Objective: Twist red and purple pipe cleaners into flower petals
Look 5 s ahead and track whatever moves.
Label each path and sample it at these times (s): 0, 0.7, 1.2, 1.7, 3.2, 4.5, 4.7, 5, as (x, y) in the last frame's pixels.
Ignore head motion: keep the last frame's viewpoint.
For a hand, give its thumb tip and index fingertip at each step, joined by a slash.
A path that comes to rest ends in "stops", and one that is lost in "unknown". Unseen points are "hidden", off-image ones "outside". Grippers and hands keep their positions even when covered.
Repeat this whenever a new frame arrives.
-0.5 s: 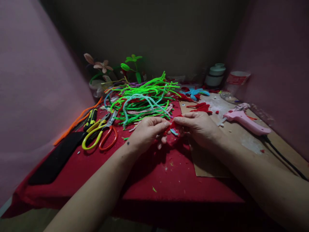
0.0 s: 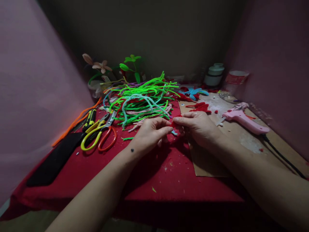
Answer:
red pipe cleaner petal: (172, 124) (174, 125) (173, 122) (173, 126) (172, 124) (172, 122) (173, 122) (175, 117)
left hand: (174, 129)/(174, 129) (176, 130)/(172, 134) (174, 128)/(170, 133) (177, 132)/(171, 136) (174, 128)/(168, 135) (174, 128)/(171, 133) (174, 125)/(172, 132) (173, 124)/(171, 126)
right hand: (174, 119)/(178, 127) (174, 117)/(177, 124) (180, 109)/(177, 121) (174, 119)/(177, 124) (175, 119)/(174, 122) (174, 117)/(174, 124) (175, 116)/(176, 122) (172, 124)/(172, 119)

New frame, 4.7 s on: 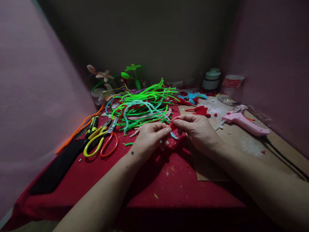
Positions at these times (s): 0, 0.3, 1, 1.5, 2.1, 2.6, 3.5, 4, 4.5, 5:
red pipe cleaner petal: (173, 126) (175, 122) (173, 122) (174, 124) (170, 121) (169, 125) (168, 127) (168, 127) (167, 131) (168, 132)
left hand: (174, 129)/(172, 136) (173, 128)/(171, 130) (171, 129)/(171, 130) (169, 131)/(170, 134) (172, 130)/(171, 133) (170, 131)/(169, 133) (169, 135)/(166, 136) (169, 133)/(167, 134) (166, 141)/(169, 142) (169, 127)/(166, 131)
right hand: (175, 120)/(175, 126) (172, 128)/(172, 123) (172, 130)/(173, 130) (173, 133)/(174, 133) (171, 127)/(171, 127) (171, 133)/(174, 134) (170, 137)/(172, 137) (168, 136)/(171, 136) (168, 141)/(171, 141) (167, 139)/(168, 139)

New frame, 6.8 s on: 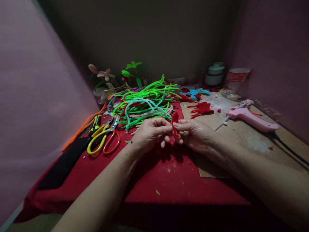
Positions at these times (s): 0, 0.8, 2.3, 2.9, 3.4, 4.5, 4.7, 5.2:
red pipe cleaner petal: (175, 122) (175, 123) (169, 125) (170, 136) (176, 119) (168, 132) (168, 135) (166, 131)
left hand: (174, 128)/(170, 129) (175, 130)/(171, 132) (173, 124)/(169, 132) (170, 126)/(171, 129) (179, 132)/(177, 138) (170, 126)/(169, 129) (169, 128)/(170, 132) (166, 122)/(167, 130)
right hand: (172, 125)/(176, 128) (173, 127)/(177, 130) (168, 132)/(172, 139) (169, 139)/(171, 142) (172, 124)/(178, 131) (168, 140)/(173, 143) (168, 143)/(174, 145) (167, 140)/(170, 145)

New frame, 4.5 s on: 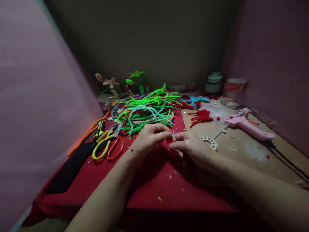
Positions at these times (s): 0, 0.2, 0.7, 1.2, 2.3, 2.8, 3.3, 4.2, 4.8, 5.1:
red pipe cleaner petal: (170, 140) (170, 142) (168, 138) (168, 136) (177, 126) (176, 126) (176, 128) (167, 117) (194, 111) (197, 113)
left hand: (172, 134)/(171, 136) (170, 136)/(171, 140) (168, 130)/(169, 138) (168, 126)/(170, 132) (177, 137)/(175, 136) (180, 140)/(176, 135) (178, 134)/(176, 140) (169, 122)/(167, 129) (195, 110)/(193, 114) (199, 118)/(193, 117)
right hand: (170, 147)/(175, 150) (170, 150)/(175, 152) (169, 147)/(172, 152) (169, 145)/(173, 151) (174, 133)/(178, 137) (172, 134)/(176, 137) (175, 128)/(172, 127) (174, 130)/(175, 139) (162, 156)/(166, 158) (162, 156)/(165, 159)

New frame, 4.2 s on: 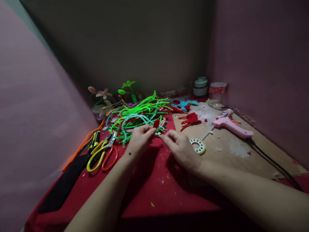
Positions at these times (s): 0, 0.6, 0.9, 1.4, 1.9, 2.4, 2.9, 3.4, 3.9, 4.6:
red pipe cleaner petal: (156, 124) (185, 115) (187, 117) (190, 113) stops
left hand: (159, 129)/(157, 136) (185, 114)/(184, 117) (189, 121)/(184, 121) (184, 117)/(183, 119) (180, 125)/(178, 129) (140, 124)/(141, 125) (123, 122)/(124, 120) (123, 125)/(124, 121) (133, 130)/(139, 126) (135, 125)/(138, 125)
right hand: (163, 136)/(165, 144) (153, 162)/(158, 164) (153, 162)/(157, 165) (153, 161)/(158, 163) (154, 161)/(159, 165) (155, 162)/(161, 165) (142, 172)/(150, 176) (147, 169)/(156, 173) (147, 168)/(156, 172) (147, 166)/(157, 170)

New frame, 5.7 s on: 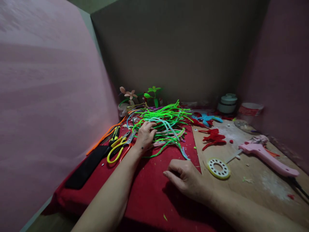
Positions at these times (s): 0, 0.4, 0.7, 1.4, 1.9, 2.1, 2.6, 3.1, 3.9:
left hand: (155, 130)/(157, 126) (155, 136)/(157, 135) (152, 134)/(154, 133) (154, 123)/(156, 120) (155, 125)/(156, 125) (156, 124)/(156, 125) (160, 126)/(157, 128) (155, 122)/(155, 123) (151, 114)/(154, 114)

